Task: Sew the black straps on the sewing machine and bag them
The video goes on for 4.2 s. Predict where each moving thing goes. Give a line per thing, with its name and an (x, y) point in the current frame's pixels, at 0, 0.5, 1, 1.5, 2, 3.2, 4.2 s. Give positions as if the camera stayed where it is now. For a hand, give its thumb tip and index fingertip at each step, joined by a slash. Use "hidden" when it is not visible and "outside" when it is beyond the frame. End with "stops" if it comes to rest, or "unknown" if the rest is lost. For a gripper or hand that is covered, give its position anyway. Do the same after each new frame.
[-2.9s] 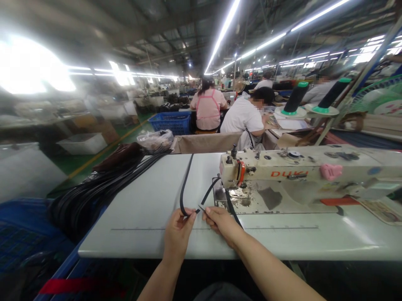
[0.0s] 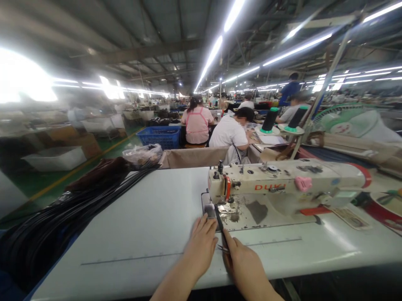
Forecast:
black strap: (220, 224) (220, 225) (221, 227) (219, 224) (215, 210) (199, 180) (191, 189)
small metal thread snips: (223, 248) (224, 250) (226, 250) (231, 253) stops
left hand: (212, 236)/(218, 223) (218, 236)/(222, 221) (218, 236)/(220, 221) (217, 230)/(219, 219) (214, 223)/(218, 214) (211, 204)/(213, 201) (211, 219)/(213, 216)
right hand: (232, 250)/(224, 231) (231, 250)/(223, 231) (230, 249)/(223, 231) (235, 251)/(226, 244) (235, 253)/(226, 246) stops

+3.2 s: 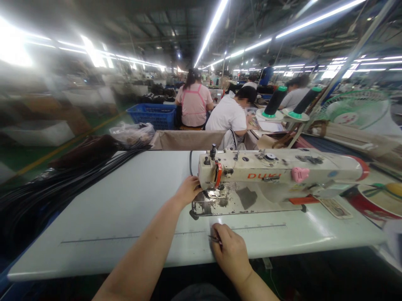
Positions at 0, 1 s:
black strap: (191, 164) (181, 173)
left hand: (202, 188)/(204, 185) (200, 202)/(203, 200)

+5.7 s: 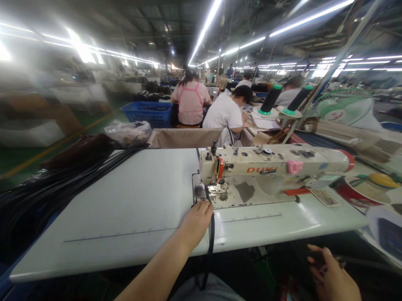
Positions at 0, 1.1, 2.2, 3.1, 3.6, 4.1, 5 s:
black strap: (212, 234) (203, 184) (200, 164) hidden hidden hidden (199, 154)
black strap: hidden (236, 216) (232, 220) (213, 213) stops
small metal thread snips: hidden (241, 232) (240, 237) (223, 234) (222, 229) (221, 228) (219, 224)
left hand: (203, 213)/(213, 207) (208, 212)/(212, 207) (206, 204)/(209, 196) unknown

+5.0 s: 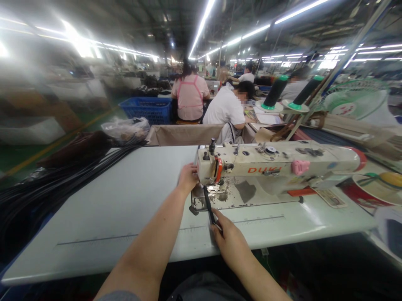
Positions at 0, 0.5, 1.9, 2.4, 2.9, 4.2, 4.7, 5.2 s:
black strap: (198, 152) (185, 157) (164, 178) (162, 177) (171, 195) (171, 217) stops
small metal thread snips: (218, 226) (225, 225) (185, 206) (187, 206) (187, 214) (187, 198) stops
left hand: (199, 175)/(202, 173) (188, 169)/(187, 174) (174, 207)/(171, 205) (170, 206)/(169, 206) (179, 238)/(182, 230) outside (159, 273)/(171, 265) (161, 269)/(172, 249)
right hand: (215, 225)/(211, 209) (220, 223)/(217, 214) (183, 200)/(182, 211) (185, 202)/(189, 211) (170, 223)/(174, 220) (172, 197)/(174, 201) (172, 198)/(174, 201) (175, 195)/(177, 198)

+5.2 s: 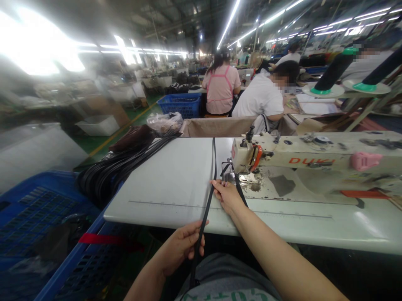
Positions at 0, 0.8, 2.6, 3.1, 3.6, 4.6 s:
black strap: (209, 199) (189, 172) hidden hidden hidden hidden
black strap: (242, 196) (242, 196) (242, 196) (243, 194) (234, 213) (268, 220)
small metal thread snips: (223, 183) (221, 186) hidden (248, 204) (251, 241) (279, 210)
left hand: (201, 234)/(207, 223) (165, 204)/(166, 199) (155, 251)/(161, 239) unknown
right hand: (211, 178)/(212, 182) (210, 186)/(211, 184) (216, 210)/(212, 214) (244, 204)/(245, 194) (243, 243)/(235, 234) (276, 207)/(269, 202)

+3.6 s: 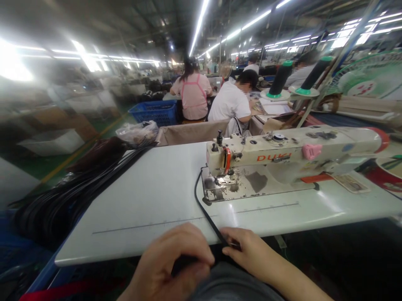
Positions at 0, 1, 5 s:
black strap: (210, 222) (251, 227) (251, 227)
small metal thread snips: (234, 244) (256, 206) hidden
left hand: (200, 272)/(205, 266) (220, 233)/(225, 219) (228, 232)/(233, 221)
right hand: (226, 250)/(218, 241) (252, 204)/(247, 200) (230, 226)/(226, 228)

